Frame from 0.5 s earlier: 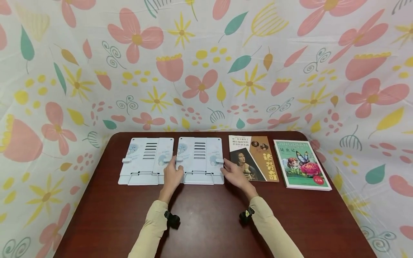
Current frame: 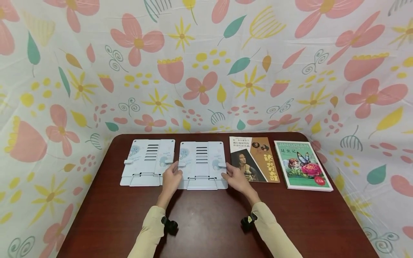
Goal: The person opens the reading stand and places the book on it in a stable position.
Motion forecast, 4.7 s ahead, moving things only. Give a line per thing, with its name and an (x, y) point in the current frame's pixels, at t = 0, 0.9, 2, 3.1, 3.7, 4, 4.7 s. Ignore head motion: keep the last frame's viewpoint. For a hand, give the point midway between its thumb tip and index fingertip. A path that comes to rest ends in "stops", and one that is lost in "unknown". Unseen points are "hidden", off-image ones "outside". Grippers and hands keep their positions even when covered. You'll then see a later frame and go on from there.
pale blue folding reading stand: (202, 164) (205, 179) stops
left hand: (185, 165) (185, 179) (188, 168) stops
right hand: (231, 167) (238, 181) (230, 205) (232, 208) (231, 208) (231, 208) (238, 174)

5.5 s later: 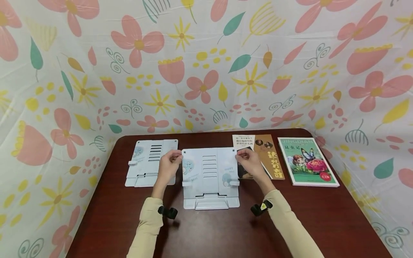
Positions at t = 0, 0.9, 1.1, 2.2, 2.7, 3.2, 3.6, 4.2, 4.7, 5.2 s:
pale blue folding reading stand: (210, 178) (211, 183) (211, 185) (212, 192) (211, 192) (210, 191) (210, 190) (209, 187) (208, 186) (206, 185)
left hand: (189, 155) (187, 174) (187, 182) (188, 194) (188, 193) (186, 187) (187, 182) (188, 174) (188, 164) (188, 154)
right hand: (243, 156) (250, 165) (251, 170) (256, 187) (256, 189) (254, 193) (251, 195) (246, 198) (240, 198) (232, 199)

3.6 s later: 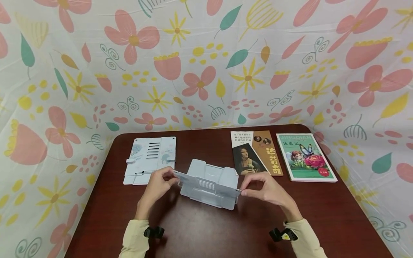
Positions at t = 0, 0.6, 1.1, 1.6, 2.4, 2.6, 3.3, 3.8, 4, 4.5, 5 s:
pale blue folding reading stand: (208, 187) (208, 185) (206, 184) (204, 183) (200, 180) (198, 179) (196, 176) (196, 177) (196, 178) (197, 178) (204, 179)
left hand: (185, 180) (186, 172) (186, 161) (185, 152) (193, 148) (195, 147) (197, 146) (196, 146) (196, 145) (201, 145) (215, 145)
right hand: (249, 192) (244, 196) (238, 196) (230, 196) (213, 198) (209, 197) (200, 198) (219, 187) (225, 188) stops

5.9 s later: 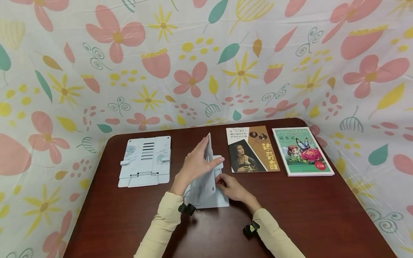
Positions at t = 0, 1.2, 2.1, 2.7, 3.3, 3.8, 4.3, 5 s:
pale blue folding reading stand: (205, 179) (205, 176) (202, 176) (199, 174) (197, 171) (198, 169) (200, 166) (200, 163)
left hand: (222, 146) (210, 142) (205, 143) (197, 144) (191, 144) (189, 145) (186, 147) (182, 152)
right hand: (223, 184) (217, 198) (220, 198) (222, 193) (225, 186) (229, 179) (234, 171) (236, 157)

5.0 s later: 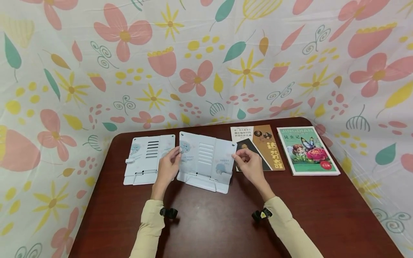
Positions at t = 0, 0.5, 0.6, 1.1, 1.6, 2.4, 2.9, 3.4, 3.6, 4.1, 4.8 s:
brown and white book with portrait cover: (257, 148) (257, 148) (257, 148) (257, 148) (257, 148) (257, 149) (266, 160) (270, 163) (264, 154) (246, 134) (228, 130)
left hand: (186, 150) (186, 155) (186, 155) (186, 155) (195, 160) (255, 174) (248, 172) (246, 168) (239, 161) (219, 143) (200, 141)
right hand: (241, 156) (240, 148) (240, 147) (240, 144) (258, 146) (287, 163) (299, 172) (296, 185) (285, 180) (263, 158) (250, 146)

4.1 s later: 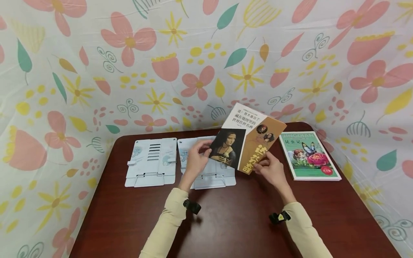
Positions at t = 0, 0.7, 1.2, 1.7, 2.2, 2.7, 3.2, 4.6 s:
pale blue folding reading stand: (208, 166) (208, 166) (208, 166) (208, 166) (208, 166) (205, 165) (208, 162) (238, 145)
brown and white book with portrait cover: (247, 138) (229, 133) (214, 137) (210, 145) (207, 154) (208, 155) (210, 153) (242, 137)
left hand: (219, 146) (200, 144) (191, 151) (190, 159) (190, 164) (186, 174) (193, 175) (222, 156)
right hand: (263, 162) (250, 149) (242, 150) (240, 157) (240, 161) (241, 170) (239, 172) (264, 159)

